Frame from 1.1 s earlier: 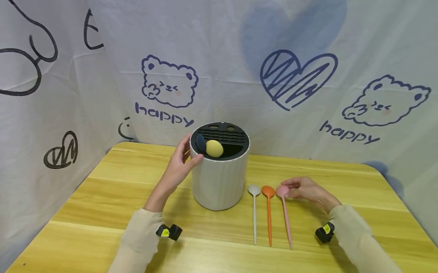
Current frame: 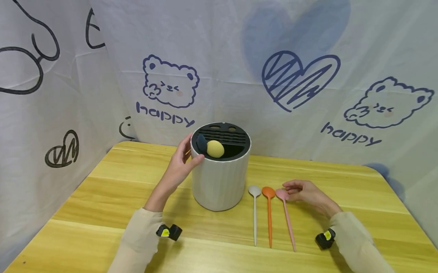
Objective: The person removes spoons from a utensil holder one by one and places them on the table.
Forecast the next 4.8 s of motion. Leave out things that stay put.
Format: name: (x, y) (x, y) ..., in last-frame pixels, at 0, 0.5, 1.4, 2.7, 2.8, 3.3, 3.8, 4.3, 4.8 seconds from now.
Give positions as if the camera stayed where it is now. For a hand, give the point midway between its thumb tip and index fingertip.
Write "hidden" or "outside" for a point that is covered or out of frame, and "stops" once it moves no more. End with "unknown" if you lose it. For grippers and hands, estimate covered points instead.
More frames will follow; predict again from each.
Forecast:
pale yellow spoon: (215, 149) (215, 149) (215, 149) (215, 149) (215, 149) (214, 147) (220, 143) (223, 129) (240, 108)
right hand: (279, 188) (285, 181) (276, 168) (224, 143) (222, 143) (219, 147) (222, 146) (227, 128) (243, 108)

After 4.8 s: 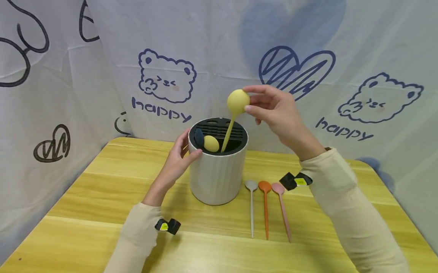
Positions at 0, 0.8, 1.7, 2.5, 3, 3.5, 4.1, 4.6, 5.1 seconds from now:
pale yellow spoon: (238, 102) (250, 96) (240, 149) (246, 168) (255, 174) (267, 180) (282, 180) (289, 184) (291, 186)
right hand: (241, 103) (251, 100) (240, 148) (246, 166) (253, 171) (264, 176) (278, 176) (285, 179) (287, 182)

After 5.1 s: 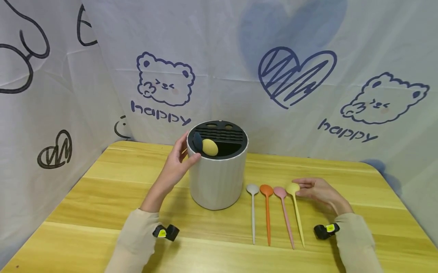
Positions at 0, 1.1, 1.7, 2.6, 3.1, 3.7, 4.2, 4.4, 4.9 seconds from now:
pale yellow spoon: (292, 189) (294, 192) (297, 211) stops
right hand: (288, 184) (289, 186) (291, 177) (277, 163) (259, 162) (243, 148) (233, 144) (230, 142) (221, 134)

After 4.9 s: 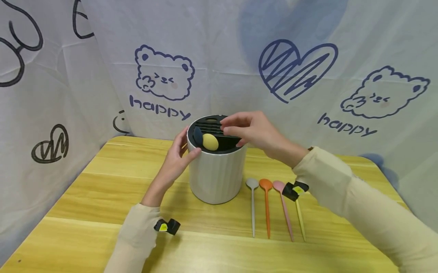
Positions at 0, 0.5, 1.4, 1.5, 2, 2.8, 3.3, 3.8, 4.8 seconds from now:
yellow spoon: (210, 142) (210, 142) (211, 141) (212, 141) (216, 129) (235, 94) (245, 81) (249, 96) (249, 137)
right hand: (221, 129) (210, 138) (214, 141) (216, 141) (220, 128) (240, 95) (248, 80) (249, 96) (247, 137)

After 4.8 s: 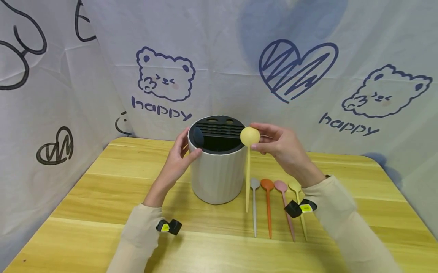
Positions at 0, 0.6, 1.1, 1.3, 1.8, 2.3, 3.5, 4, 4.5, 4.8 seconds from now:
yellow spoon: (250, 137) (248, 158) (256, 166) (260, 170) (280, 169) (302, 177) (305, 185) (305, 184) (319, 216) (319, 216)
right hand: (247, 137) (247, 161) (255, 166) (260, 168) (281, 169) (302, 176) (304, 184) stops

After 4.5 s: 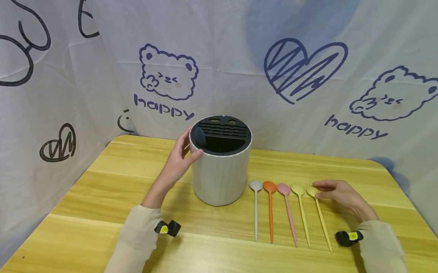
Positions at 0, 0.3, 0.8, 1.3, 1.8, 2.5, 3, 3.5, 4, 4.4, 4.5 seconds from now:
dark blue spoon: (199, 136) (199, 136) (199, 136) (199, 136) (199, 136) (199, 136) (199, 135) (199, 134) (206, 131) (210, 125) (213, 122)
right hand: (306, 187) (307, 185) (295, 175) (267, 154) (238, 134) (209, 134) (201, 134) (202, 133) (208, 126) (212, 124) (214, 121)

